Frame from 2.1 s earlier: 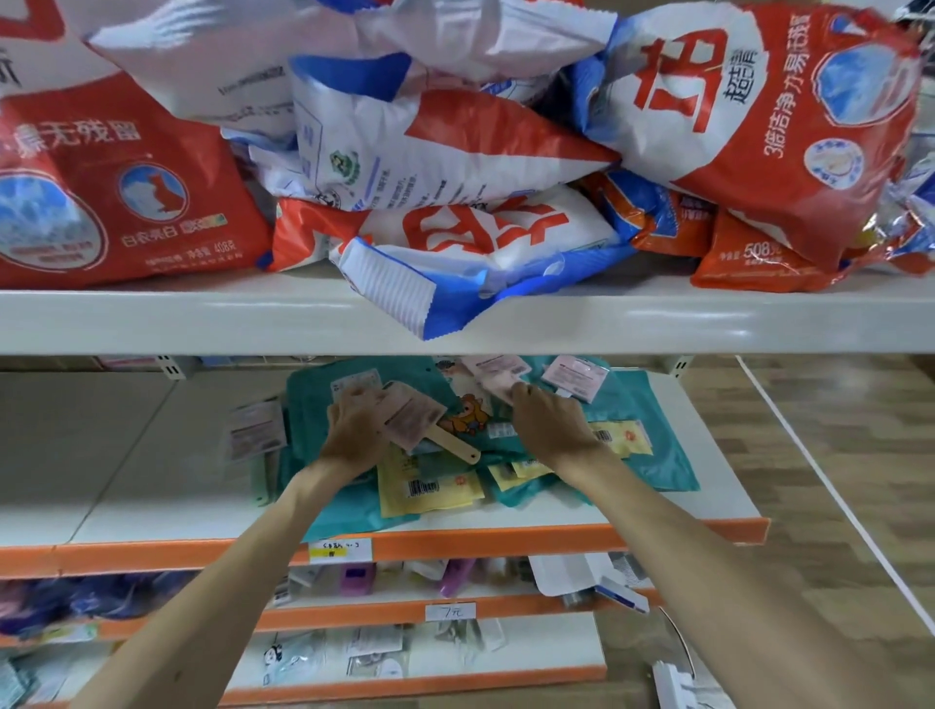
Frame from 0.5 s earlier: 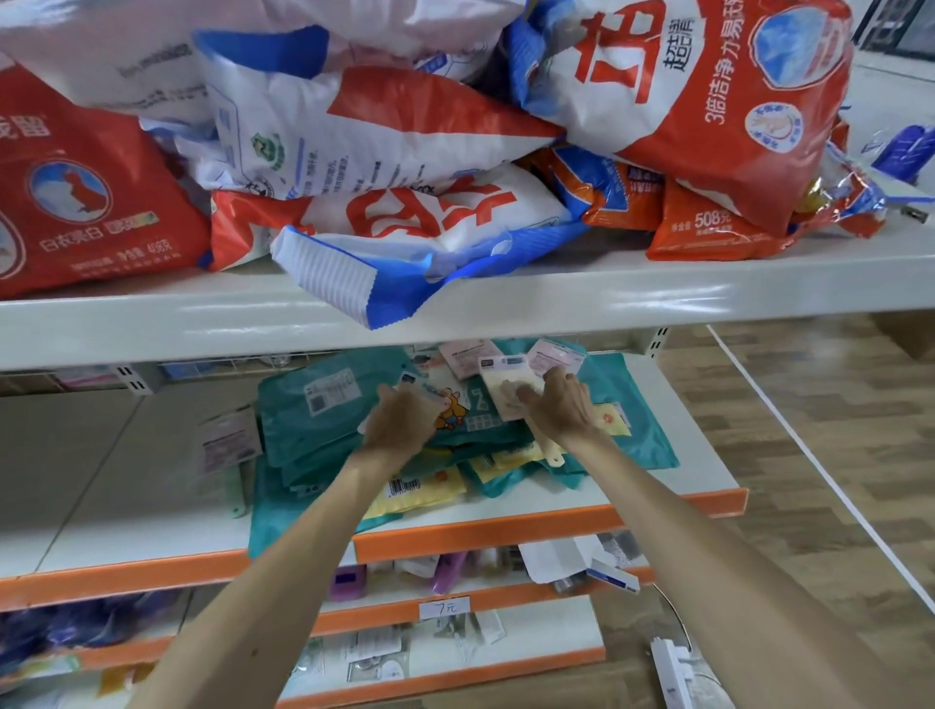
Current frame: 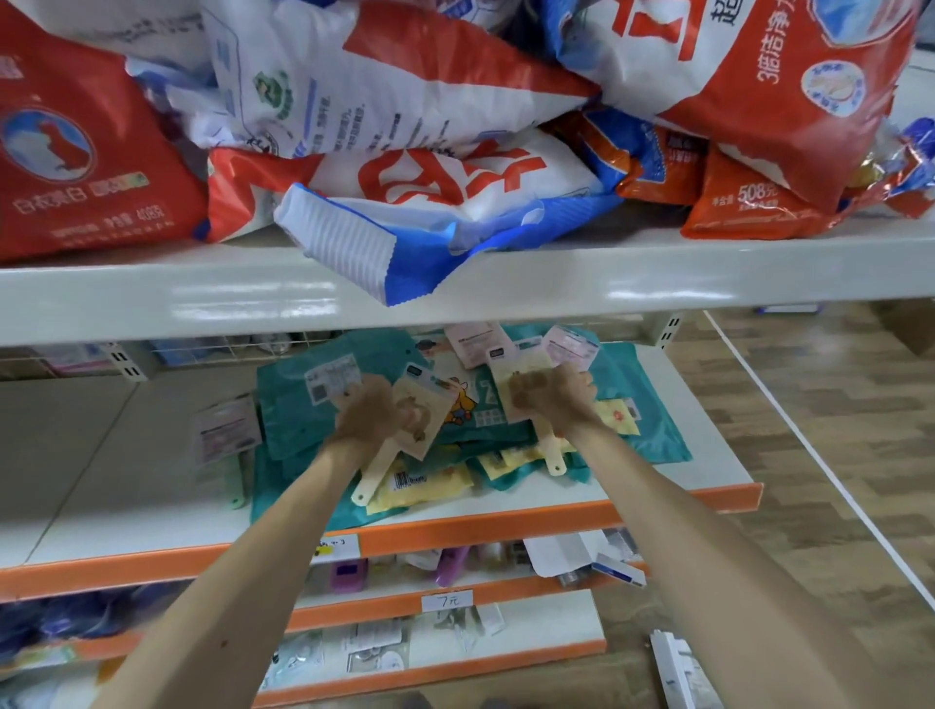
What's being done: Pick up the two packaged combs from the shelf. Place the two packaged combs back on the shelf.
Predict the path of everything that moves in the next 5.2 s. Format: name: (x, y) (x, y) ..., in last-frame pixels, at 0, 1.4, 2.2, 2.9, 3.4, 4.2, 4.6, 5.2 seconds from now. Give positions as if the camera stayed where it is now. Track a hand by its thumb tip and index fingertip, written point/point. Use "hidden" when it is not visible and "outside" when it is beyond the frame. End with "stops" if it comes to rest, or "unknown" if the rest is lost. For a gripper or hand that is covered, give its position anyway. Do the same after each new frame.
packaged cream comb with bear card: (415, 417) outside outside outside outside outside outside outside
packaged cream comb with bear card: (524, 383) outside outside outside outside outside outside outside
left hand: (411, 410)/(389, 412) outside outside outside outside outside outside outside
right hand: (527, 388)/(551, 383) outside outside outside outside outside outside outside

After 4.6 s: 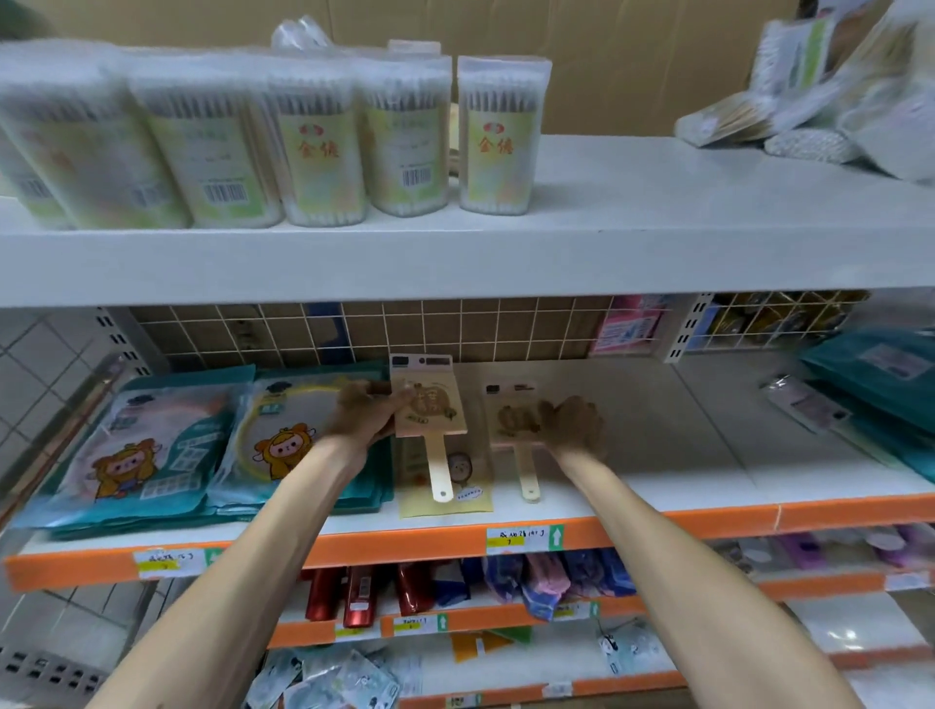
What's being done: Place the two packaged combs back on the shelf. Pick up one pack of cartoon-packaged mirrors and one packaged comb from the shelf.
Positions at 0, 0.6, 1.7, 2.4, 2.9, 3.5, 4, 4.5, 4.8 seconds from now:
packaged cream comb with bear card: (428, 402) (518, 419) (506, 421) (506, 421) (506, 421) hidden hidden hidden hidden
left hand: (411, 386)/(407, 389) (503, 396)/(502, 407) (448, 386)/(441, 324) (778, 527)/(855, 425) outside outside outside outside outside
right hand: (540, 399)/(554, 421) (685, 428)/(687, 449) (513, 389)/(517, 328) outside outside outside outside outside outside

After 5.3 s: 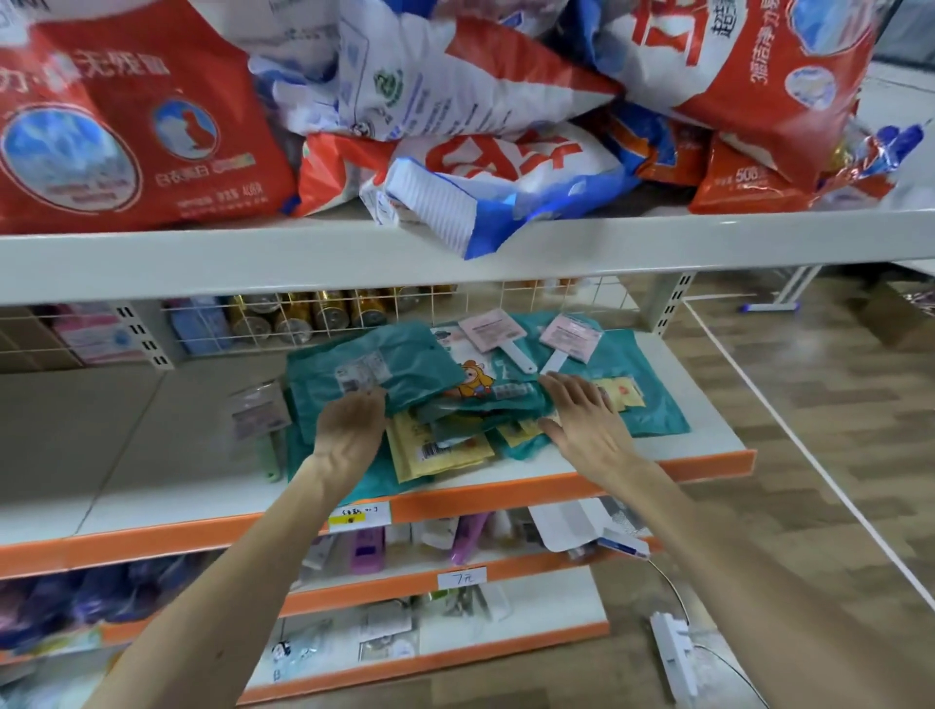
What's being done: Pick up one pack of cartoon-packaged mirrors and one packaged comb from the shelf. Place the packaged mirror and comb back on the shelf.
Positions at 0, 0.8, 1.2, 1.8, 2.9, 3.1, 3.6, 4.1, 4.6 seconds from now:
packaged pale blue comb: (492, 330) (484, 330) (488, 347) (516, 377) (516, 377) (517, 380) (498, 367) (160, 443) outside
teal cartoon mirror pack: (373, 374) (377, 383) (375, 380) (373, 381) (371, 411) (366, 412) (298, 414) outside hidden
left hand: (379, 416)/(375, 401) (384, 432)/(379, 382) (383, 435)/(374, 383) (377, 439)/(378, 392) (343, 409)/(330, 410) (334, 408)/(324, 410) (244, 409)/(226, 414) outside unknown
right hand: (541, 422)/(546, 377) (470, 356)/(493, 322) (495, 367)/(500, 358) (544, 372)/(551, 391) (508, 374)/(542, 373) (503, 387)/(533, 380) (513, 352)/(512, 360) (162, 450)/(166, 456) outside

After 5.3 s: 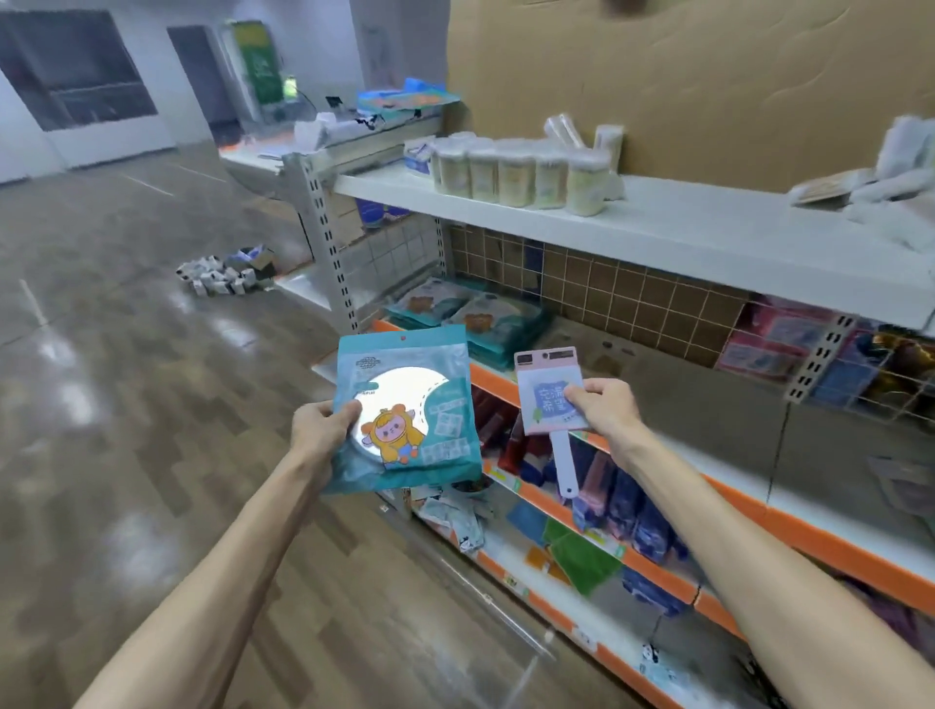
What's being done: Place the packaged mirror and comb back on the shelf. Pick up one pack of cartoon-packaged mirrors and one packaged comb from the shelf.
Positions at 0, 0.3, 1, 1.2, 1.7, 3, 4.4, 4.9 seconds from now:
packaged pale blue comb: (552, 396) (538, 382) (530, 335) (539, 321) (567, 321) (611, 364) stops
teal cartoon mirror pack: (403, 409) (406, 372) (418, 313) (426, 298) (433, 295) (427, 294) (427, 294) hidden
left hand: (359, 404)/(362, 414) (370, 371)/(371, 379) (392, 307)/(390, 313) (402, 290)/(398, 296) (409, 279)/(408, 286) (485, 295)/(497, 276) (486, 365)/(509, 312) (682, 543)/(751, 490)
right hand: (570, 391)/(565, 401) (552, 377)/(549, 388) (533, 330)/(534, 341) (541, 310)/(548, 317) (571, 314)/(569, 316) (617, 352)/(619, 357) (522, 379)/(570, 355) (776, 640)/(869, 603)

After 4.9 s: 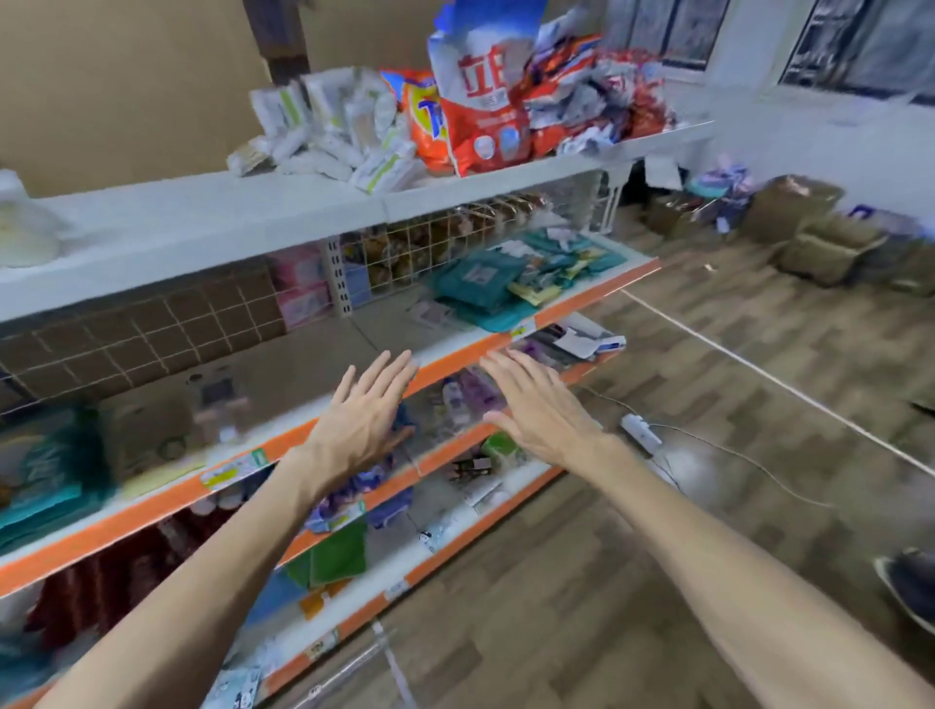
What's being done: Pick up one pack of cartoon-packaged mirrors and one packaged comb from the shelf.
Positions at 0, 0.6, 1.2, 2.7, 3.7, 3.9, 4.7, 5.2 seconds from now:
packaged pale blue comb: (561, 235) (561, 235) (561, 235) (561, 235) (566, 246) (572, 244) (577, 257) (583, 244)
teal cartoon mirror pack: (479, 276) (479, 276) (479, 276) (479, 276) (481, 274) (481, 275) (476, 277) (503, 258)
left hand: (416, 427)/(411, 363) (568, 337)/(567, 287) (574, 277)/(567, 239) (509, 285)/(497, 269) (506, 286)/(495, 266) (505, 287)/(495, 266) (501, 288)/(486, 270) (503, 218)/(499, 213)
right hand: (486, 413)/(488, 359) (629, 331)/(633, 291) (621, 264)/(618, 236) (569, 243)/(566, 248) (580, 257)/(573, 244) (577, 243)/(577, 243) (583, 255)/(597, 257) (592, 237)/(597, 237)

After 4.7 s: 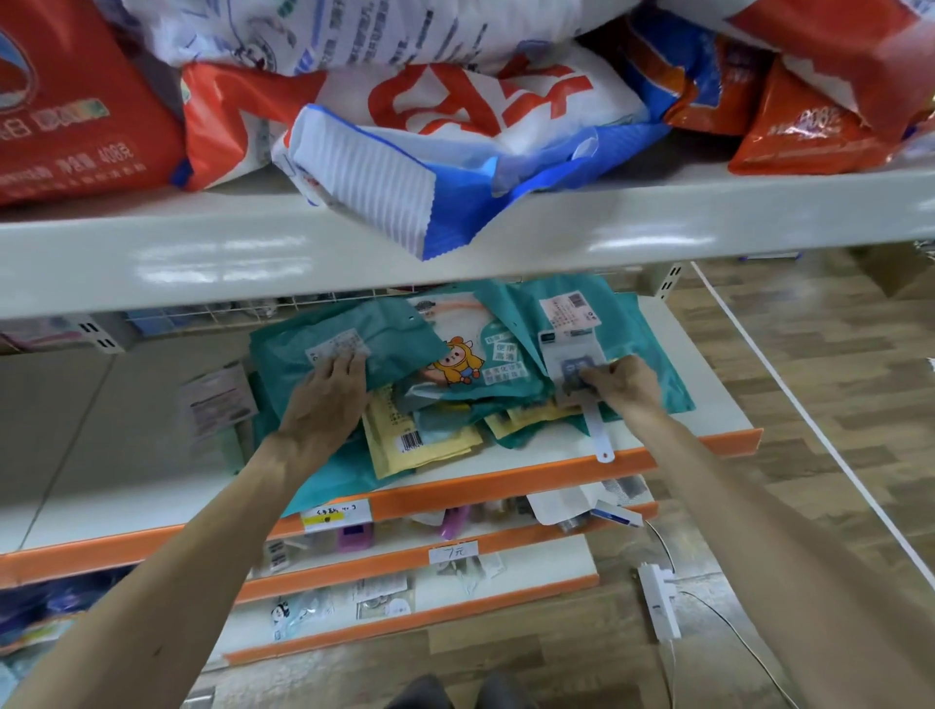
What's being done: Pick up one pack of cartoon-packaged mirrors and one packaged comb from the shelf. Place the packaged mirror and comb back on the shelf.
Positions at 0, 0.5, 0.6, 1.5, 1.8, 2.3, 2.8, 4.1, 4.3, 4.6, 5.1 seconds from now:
packaged pale blue comb: (576, 370) (582, 361) (577, 351) (527, 394) (441, 505) outside outside outside outside outside outside
teal cartoon mirror pack: (346, 352) (337, 360) (359, 369) (310, 411) (189, 523) outside hidden outside outside outside outside
left hand: (365, 396)/(354, 351) (325, 287)/(324, 271) (324, 301)/(318, 292) (227, 435)/(222, 432) (25, 609)/(36, 622) unknown
right hand: (584, 373)/(604, 393) (597, 357)/(607, 363) (595, 349)/(606, 357) (547, 393)/(551, 400) (471, 495)/(476, 533) outside outside outside outside outside outside

